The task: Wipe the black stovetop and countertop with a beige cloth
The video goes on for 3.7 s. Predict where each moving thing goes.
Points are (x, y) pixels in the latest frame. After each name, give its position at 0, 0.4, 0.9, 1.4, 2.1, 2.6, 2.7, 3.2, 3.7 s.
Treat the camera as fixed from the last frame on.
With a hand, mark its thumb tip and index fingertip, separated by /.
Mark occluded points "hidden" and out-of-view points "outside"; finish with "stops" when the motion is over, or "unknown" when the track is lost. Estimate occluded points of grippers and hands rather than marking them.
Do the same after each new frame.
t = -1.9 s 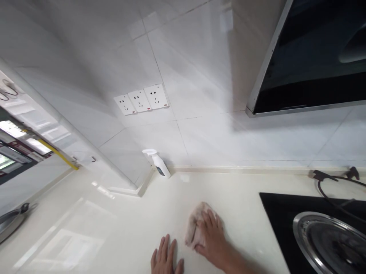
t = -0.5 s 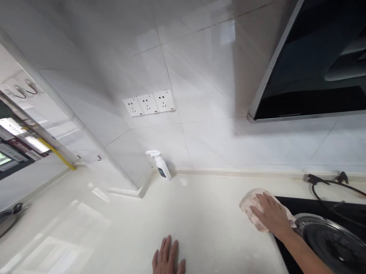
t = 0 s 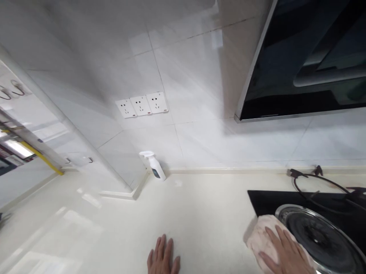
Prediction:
beige cloth: (273, 244) (249, 224) (227, 206) (199, 224) (241, 224) (245, 244) (234, 220) (187, 229) (249, 262)

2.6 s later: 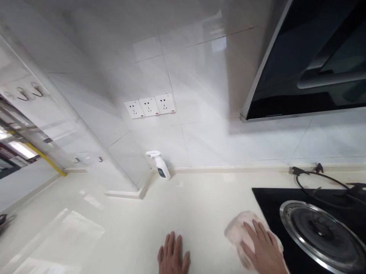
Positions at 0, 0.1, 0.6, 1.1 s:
beige cloth: (252, 239) (239, 217) (194, 226) (256, 256)
right hand: (244, 242)/(244, 225) (233, 219)/(236, 207) (190, 241)/(188, 222) (253, 261)/(252, 246)

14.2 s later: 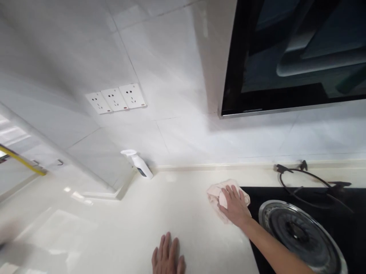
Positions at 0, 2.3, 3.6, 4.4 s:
beige cloth: (226, 200) hidden (189, 228) (203, 245)

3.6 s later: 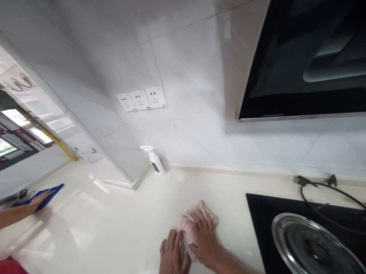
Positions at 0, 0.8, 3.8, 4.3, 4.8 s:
beige cloth: (196, 225) (209, 244) hidden (177, 231) (221, 245)
right hand: (190, 243)/(187, 222) (253, 243)/(257, 226) (259, 241)/(261, 228) (258, 240)/(261, 227) (252, 241)/(248, 227)

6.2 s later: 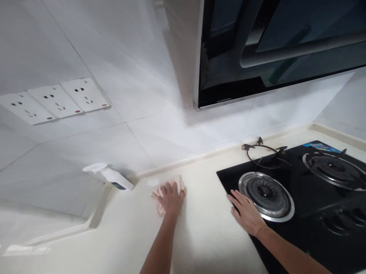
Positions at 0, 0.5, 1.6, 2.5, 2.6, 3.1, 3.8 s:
beige cloth: (170, 195) (155, 212) (149, 250) (224, 258) (217, 271) outside (211, 246)
left hand: (180, 191)/(175, 184) (165, 210)/(159, 202) (160, 248)/(155, 234) outside/(238, 258) outside/(229, 272) outside (230, 267)/(222, 241)

